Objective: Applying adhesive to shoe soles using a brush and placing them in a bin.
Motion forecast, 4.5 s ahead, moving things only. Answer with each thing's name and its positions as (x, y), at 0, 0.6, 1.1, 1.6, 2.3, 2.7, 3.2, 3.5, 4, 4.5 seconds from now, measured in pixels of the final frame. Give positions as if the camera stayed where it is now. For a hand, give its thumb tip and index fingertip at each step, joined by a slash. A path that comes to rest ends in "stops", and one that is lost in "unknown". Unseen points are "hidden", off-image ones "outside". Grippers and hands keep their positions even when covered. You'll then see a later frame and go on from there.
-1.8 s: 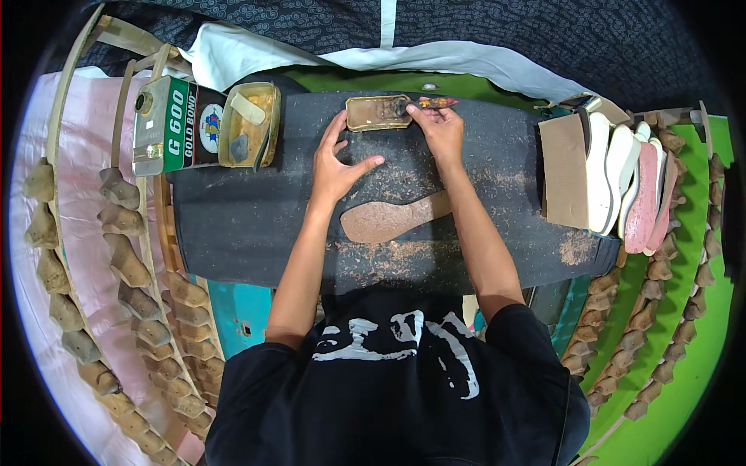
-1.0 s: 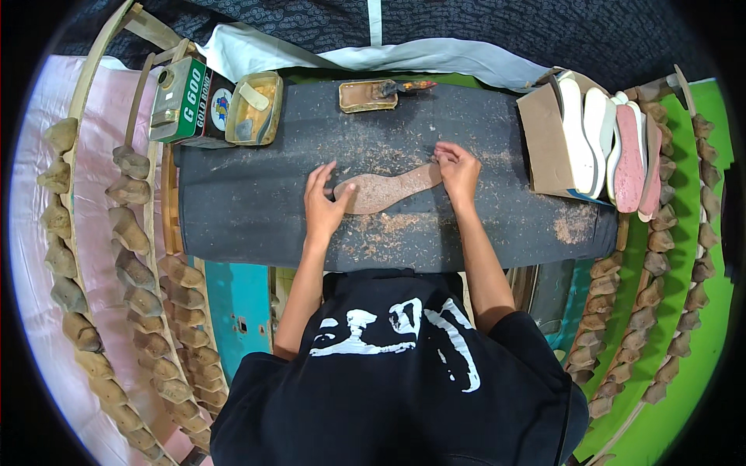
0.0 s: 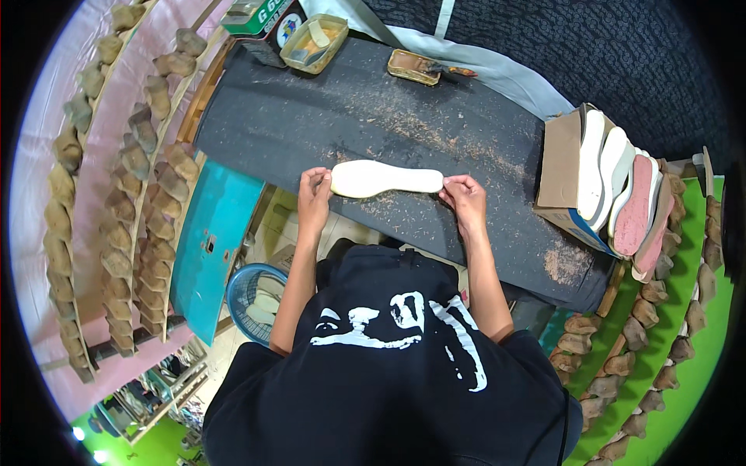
brown and white shoe sole: (387, 178) (310, 261) (291, 331) (284, 329) (278, 300) (285, 291) (276, 293) (276, 293) (276, 293) hidden
left hand: (327, 175)/(323, 170) (279, 286)/(265, 277) (272, 354)/(266, 351) (271, 346)/(268, 346) (266, 296)/(263, 295) (272, 285)/(270, 279) (276, 302)/(271, 296) (289, 306)/(290, 300) (344, 286)/(345, 276) (394, 243)/(398, 234)
right hand: (446, 179)/(446, 179) (370, 243)/(369, 229) (324, 312)/(324, 304) (312, 318)/(312, 310) (302, 314)/(299, 304) (310, 307)/(305, 299) (304, 315)/(300, 313) (305, 301)/(304, 298) (371, 276)/(375, 274) (435, 244)/(440, 244)

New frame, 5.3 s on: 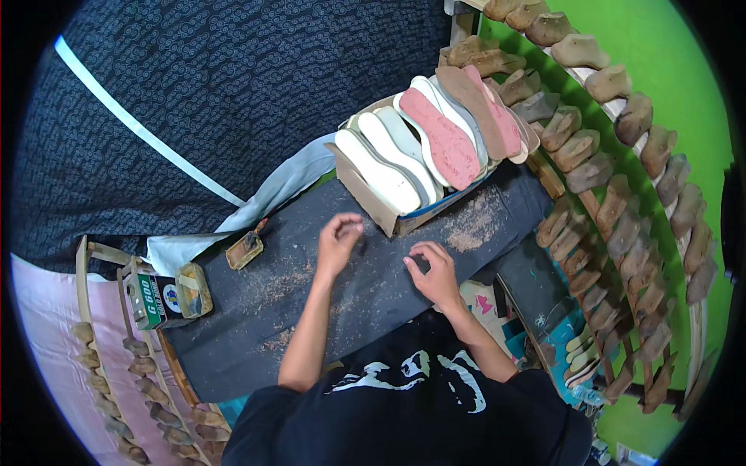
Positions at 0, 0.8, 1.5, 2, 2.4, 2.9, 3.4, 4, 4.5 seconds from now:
glue brush with red-orange handle: (258, 231) (258, 231) (258, 231) (258, 231) (258, 231) (258, 231) (258, 231) (258, 228) (224, 241)
brown and white shoe sole: (377, 172) (367, 172) (304, 272) (289, 317) (283, 313) (276, 315) (294, 318) (301, 319) (301, 319)
left hand: (361, 228)/(359, 220) (318, 154)/(319, 138) (272, 302)/(265, 300) (274, 339)/(263, 325) (285, 348)/(274, 333) (286, 331)/(300, 328) (260, 323)/(262, 314) (262, 282)/(239, 261) (265, 286)/(241, 261)
right hand: (408, 261)/(414, 254) (410, 215)/(409, 199) (347, 256)/(348, 250) (328, 308)/(328, 302) (296, 299)/(295, 286) (304, 338)/(298, 319) (332, 309)/(314, 301) (265, 227)/(270, 223) (244, 242)/(242, 236)

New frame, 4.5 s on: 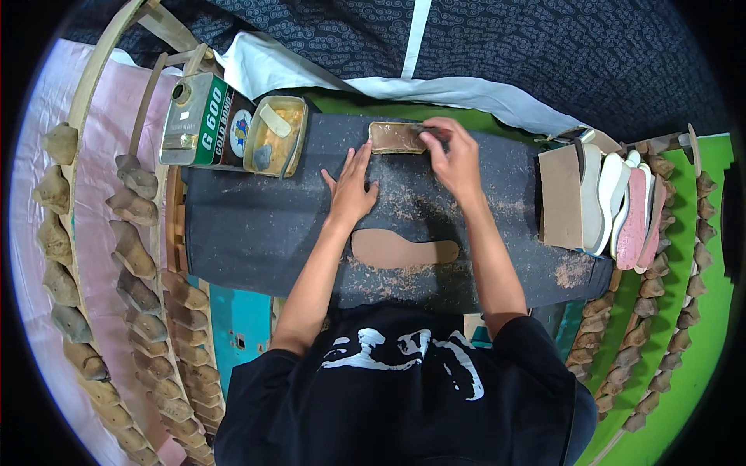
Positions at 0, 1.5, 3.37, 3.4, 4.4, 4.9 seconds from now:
glue brush with red-orange handle: (436, 133) (482, 232) (490, 247) (481, 247) (411, 273) (389, 278)
left hand: (375, 185)/(368, 140) (374, 260)/(365, 220) (370, 259)/(367, 222) stops
right hand: (422, 137)/(424, 128) (463, 228)/(472, 221) (484, 239)/(491, 232) (474, 243)/(479, 236) (405, 263)/(410, 257) (396, 273)/(392, 262)

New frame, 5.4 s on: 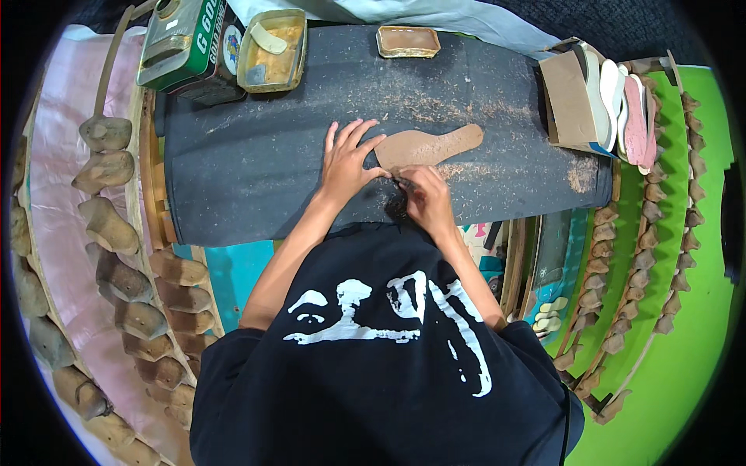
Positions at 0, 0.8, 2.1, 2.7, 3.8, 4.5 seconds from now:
glue brush with red-orange handle: (407, 183) (454, 142) (388, 134) (426, 124) (431, 129) (492, 115)
right hand: (413, 189)/(402, 173) (437, 141)/(443, 139) (389, 139)/(393, 125) (411, 135)/(419, 127) (422, 141)/(426, 132) (474, 123)/(477, 121)

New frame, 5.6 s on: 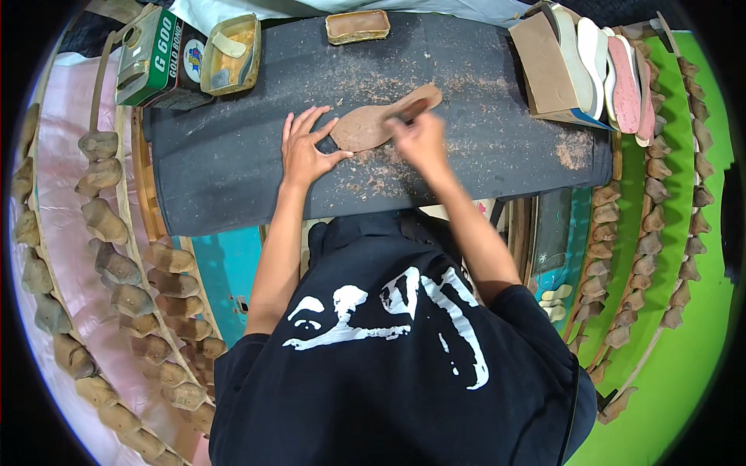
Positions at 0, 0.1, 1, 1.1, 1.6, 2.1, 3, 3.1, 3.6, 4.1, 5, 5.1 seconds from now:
glue brush with red-orange handle: (407, 113) (460, 91) (364, 104) (395, 84) (452, 81) (374, 127) (488, 37) (463, 21) (396, 10) (398, 20) stops
left hand: (349, 157)/(337, 122) (349, 157)/(338, 122) (349, 154)/(340, 123) (351, 156)/(340, 123) (348, 159)/(337, 125) (339, 163)/(330, 127) (346, 165)/(333, 130) (344, 140)/(330, 120) (341, 52)/(326, 44) (349, 65)/(326, 48) (337, 149)/(324, 136) (337, 148)/(323, 135)
right hand: (391, 121)/(405, 135) (440, 100)/(445, 96) (363, 119)/(365, 107) (385, 102)/(386, 90) (435, 94)/(442, 88) (369, 142)/(366, 132) (464, 45)/(469, 41) (444, 29)/(447, 24) (374, 27)/(386, 27) (389, 40)/(399, 32) (430, 102)/(431, 97) (432, 102)/(433, 97)

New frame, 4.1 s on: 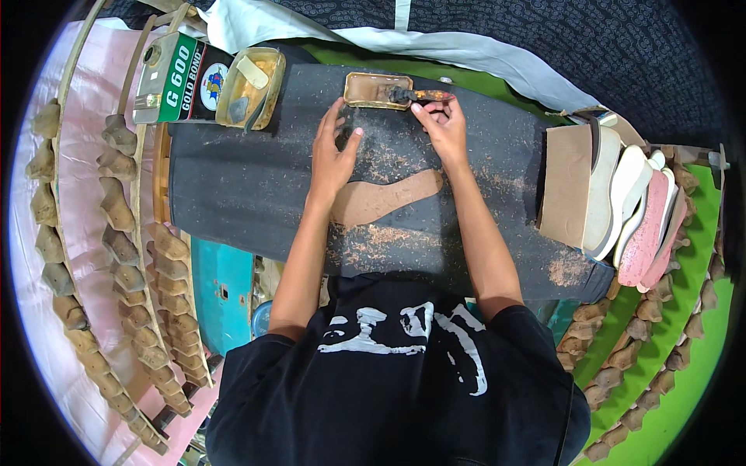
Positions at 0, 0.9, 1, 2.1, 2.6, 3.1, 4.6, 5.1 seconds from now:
brown and white shoe sole: (387, 197) (383, 194) (384, 195) (330, 258) (325, 348) (321, 372) (304, 327) (302, 323)
left hand: (361, 130)/(343, 103) (331, 206)/(322, 190) (331, 206)/(321, 190) (284, 270)/(272, 258) (321, 354)/(297, 349) (319, 373)/(308, 368) (308, 330)/(302, 325) (310, 339)/(300, 332)
right hand: (413, 108)/(429, 98) (438, 182)/(442, 176) (440, 183)/(444, 177) (395, 268)/(389, 247) (377, 339)/(370, 327) (360, 366)/(356, 361) (327, 332)/(332, 327) (333, 330)/(331, 324)

